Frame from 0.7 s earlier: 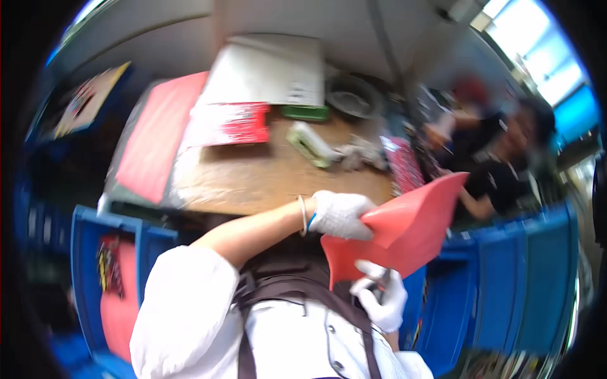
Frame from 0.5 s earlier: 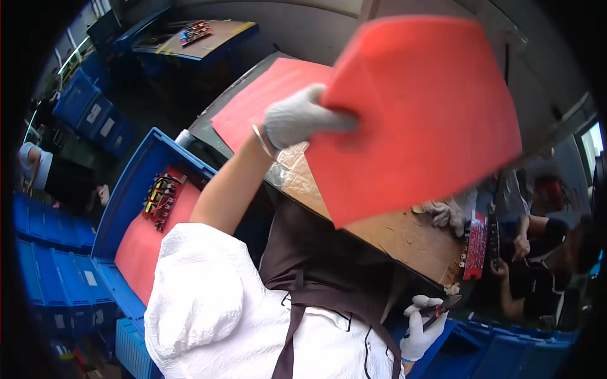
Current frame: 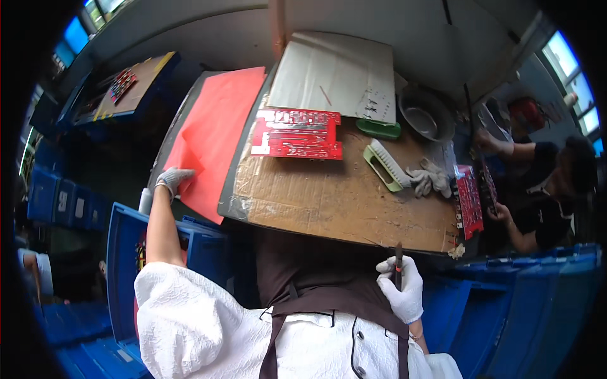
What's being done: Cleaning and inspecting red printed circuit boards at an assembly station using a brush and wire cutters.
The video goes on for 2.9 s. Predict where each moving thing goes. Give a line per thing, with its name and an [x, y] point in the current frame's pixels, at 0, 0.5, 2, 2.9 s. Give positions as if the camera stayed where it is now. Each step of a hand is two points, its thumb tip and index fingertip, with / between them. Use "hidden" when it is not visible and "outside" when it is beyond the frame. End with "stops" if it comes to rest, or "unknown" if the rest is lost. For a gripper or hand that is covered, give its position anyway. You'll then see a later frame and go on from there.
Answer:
red foam sheet: [212, 140] [238, 139] stops
wire cutters: [398, 266] [416, 248] [435, 237] [415, 209]
red printed circuit board: [468, 200] [468, 200] [373, 218] [359, 212]
left hand: [187, 172]/[184, 172] [221, 129]/[218, 112] [332, 218]/[334, 209] [312, 212]/[315, 207]
right hand: [378, 280]/[386, 263] [402, 263]/[418, 245] [426, 252]/[438, 230] [413, 219]/[421, 199]

